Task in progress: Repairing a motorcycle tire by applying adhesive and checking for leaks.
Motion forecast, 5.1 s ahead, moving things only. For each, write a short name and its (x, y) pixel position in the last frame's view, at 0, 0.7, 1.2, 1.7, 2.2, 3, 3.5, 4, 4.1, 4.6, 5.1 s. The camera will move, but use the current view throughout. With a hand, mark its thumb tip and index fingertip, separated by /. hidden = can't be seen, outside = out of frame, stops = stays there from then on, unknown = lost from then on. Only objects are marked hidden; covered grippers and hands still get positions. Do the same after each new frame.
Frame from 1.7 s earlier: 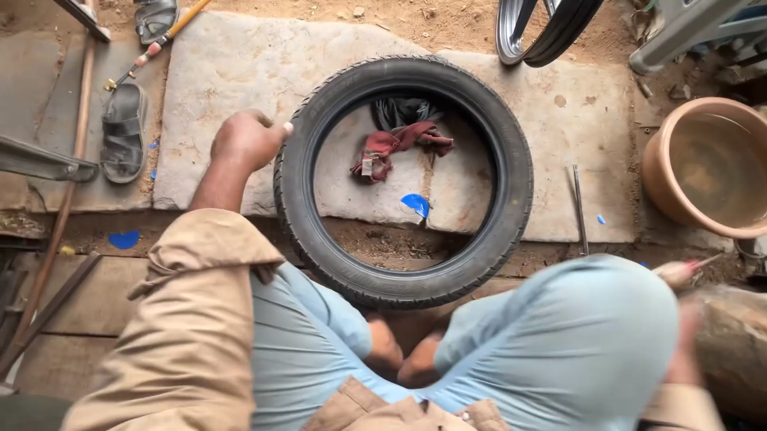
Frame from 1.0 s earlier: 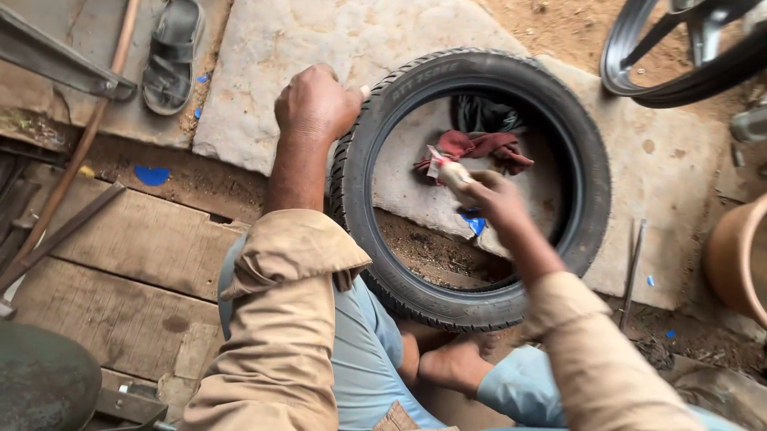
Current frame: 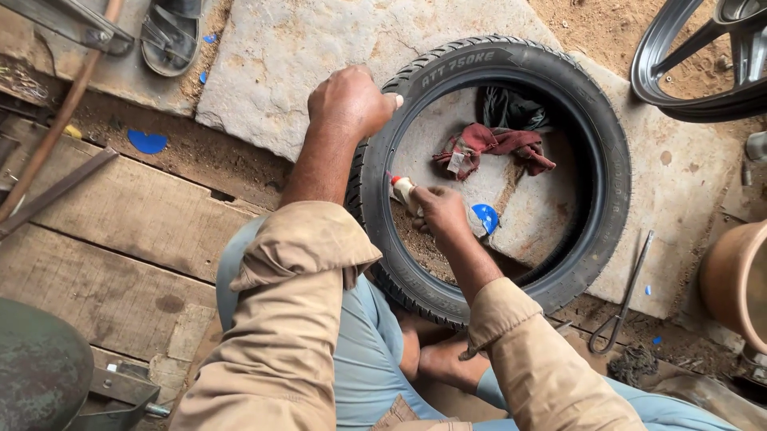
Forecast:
small adhesive bottle with red nozzle: (406, 193) (472, 293) (562, 282) (601, 201) (562, 110) (429, 116) (423, 200) (457, 183) (443, 166) (437, 131) (572, 144)
black motorcycle tire: (488, 182) (483, 177) (465, 179) (464, 179) (471, 189) (482, 194) (488, 193) (491, 193) (490, 192) (493, 186) (486, 184)
left hand: (399, 101)/(364, 88) (412, 102)/(377, 87) (412, 111)/(378, 97) (413, 112)/(384, 83) (418, 113)/(387, 83) (414, 111)/(385, 88) (415, 115)/(384, 96) (428, 109)/(396, 94) (425, 108)/(393, 91) (418, 103)/(386, 86) (427, 108)/(394, 89)
right hand: (417, 190)/(413, 193) (482, 282)/(478, 290) (568, 263)/(570, 274) (601, 189)/(615, 203) (567, 105)/(584, 107) (420, 121)/(438, 105) (422, 202)/(434, 188) (460, 189)/(466, 177) (445, 172)/(454, 158) (436, 134)/(447, 123) (588, 150)/(581, 138)

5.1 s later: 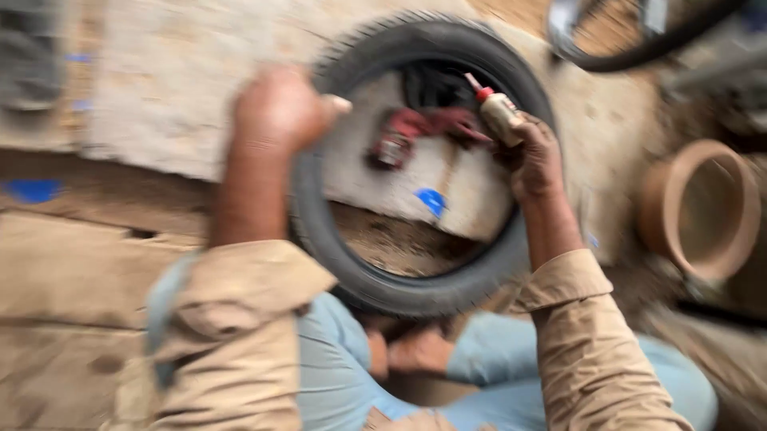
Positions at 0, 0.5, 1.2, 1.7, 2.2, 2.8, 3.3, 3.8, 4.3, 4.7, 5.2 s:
small adhesive bottle with red nozzle: (500, 116) (561, 213) (504, 293) (498, 237) (146, 159) (79, 325) (99, 309) hidden hidden hidden hidden
black motorcycle tire: (425, 164) (415, 168) (412, 170) (416, 166) (416, 166) (416, 166) (416, 166) (416, 183) (402, 189) (392, 179) (391, 171)
left hand: (344, 110)/(304, 92) (358, 130)/(326, 92) (355, 136)/(323, 97) (456, 228)/(428, 185) (240, 207)/(211, 176) (94, 364)/(57, 376) (26, 328)/outside (321, 137)/(295, 88) (294, 167)/(275, 125) (286, 165)/(266, 124) (286, 162)/(261, 119)
right hand: (515, 125)/(508, 112) (562, 220)/(575, 217) (503, 308)/(519, 295) (503, 273)/(513, 239) (416, 281)/(386, 258) (361, 274)/(325, 250) (326, 157)/(319, 112) (395, 105)/(405, 66) (493, 166)/(516, 136) (501, 237)/(516, 209) (414, 300)/(442, 284)

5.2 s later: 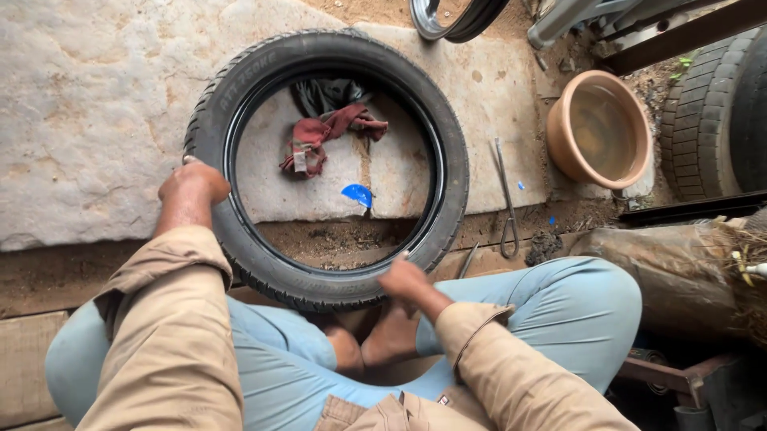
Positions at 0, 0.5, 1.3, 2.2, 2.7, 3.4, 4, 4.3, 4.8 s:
black motorcycle tire: (330, 170) (330, 165) (335, 161) (346, 159) (355, 164) (349, 167) (343, 173) (338, 172) (331, 167)
left hand: (217, 186)/(183, 155) (215, 187)/(182, 169) (211, 187)/(198, 181) (214, 181)/(201, 178) (203, 177)/(199, 174) (205, 180)/(200, 177) (213, 181)/(207, 178) (215, 182)/(206, 177) (210, 186)/(195, 179)
right hand: (386, 276)/(409, 255) (372, 271)/(355, 239) (355, 255)/(309, 249) (362, 256)/(316, 259) (298, 227)/(253, 224) (307, 120)/(279, 78) (390, 129)/(419, 87) (414, 166)/(450, 133) (414, 239)/(444, 210)

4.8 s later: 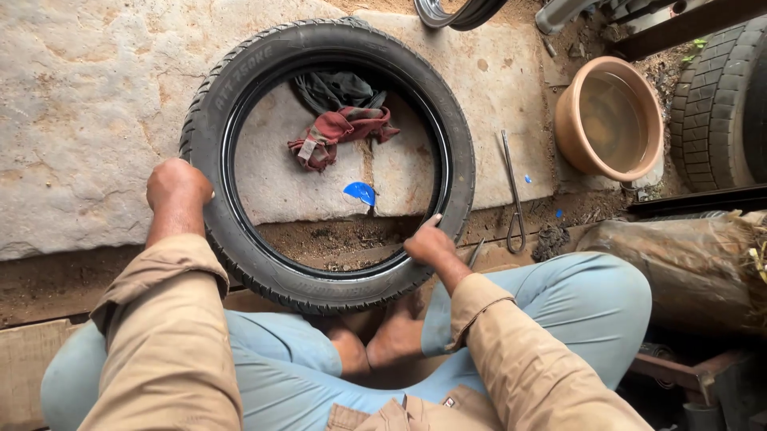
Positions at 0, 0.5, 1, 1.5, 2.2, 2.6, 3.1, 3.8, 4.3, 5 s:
left hand: (200, 189)/(185, 182) (197, 186)/(182, 181) (198, 186)/(184, 180) (192, 185)/(178, 179) (191, 184)/(178, 180) (190, 186)/(182, 186) (185, 191)/(185, 194) (210, 193)/(193, 185) (201, 185)/(191, 180) (200, 190)/(186, 183)
right hand: (415, 241)/(446, 211) (375, 295)/(403, 258) (393, 296)/(392, 250) (337, 301)/(323, 256) (363, 265)/(318, 278) (302, 242)/(252, 247) (267, 175)/(218, 151) (247, 251)/(260, 212) (456, 246)/(426, 227) (421, 254)/(446, 220)

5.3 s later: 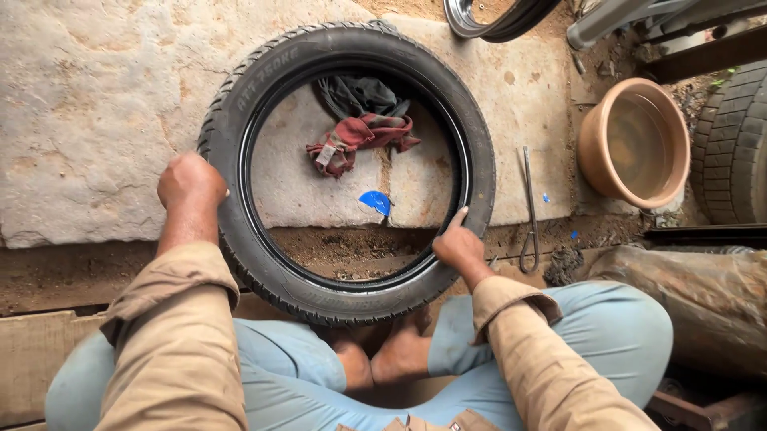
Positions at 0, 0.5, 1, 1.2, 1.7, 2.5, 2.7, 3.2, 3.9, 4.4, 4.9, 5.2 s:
left hand: (212, 183)/(197, 174) (221, 194)/(202, 183) (208, 179)/(201, 179) (206, 179)/(201, 181) (231, 193)/(210, 183) (210, 190)/(199, 182) (208, 192)/(198, 183) (208, 191)/(192, 182) (204, 185)/(188, 176) (207, 188)/(183, 174) (197, 176)/(184, 172) (200, 178)/(187, 171)
right hand: (442, 237)/(469, 206) (417, 158)/(445, 117) (457, 85)/(441, 83) (413, 45)/(404, 45) (250, 191)/(258, 205) (470, 107)/(436, 100) (486, 129)/(450, 119) (491, 168)/(451, 156) (453, 266)/(436, 224) (318, 282)/(315, 233) (279, 311)/(299, 267) (345, 285)/(312, 240)

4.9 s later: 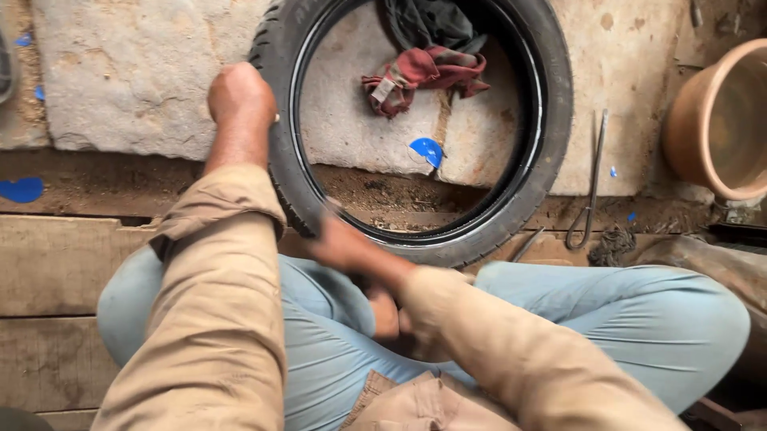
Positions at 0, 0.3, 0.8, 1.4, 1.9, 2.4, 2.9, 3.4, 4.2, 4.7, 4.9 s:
left hand: (263, 99)/(251, 93) (265, 101)/(253, 92) (264, 100)/(256, 93) (258, 104)/(257, 100) (280, 109)/(264, 96) (265, 103)/(259, 101) (265, 101)/(261, 98) (269, 106)/(258, 98) (259, 95)/(257, 97) (263, 94)/(257, 92) (268, 94)/(257, 87)
right hand: (328, 250)/(351, 211) (400, 237)/(373, 185) (417, 225)/(367, 231) (325, 31)/(340, 21) (391, 245)/(381, 202) (546, 34)/(508, 14) (533, 35)/(520, 38) (319, 32)/(312, 40) outside (498, 231)/(495, 215) (406, 263)/(397, 219)

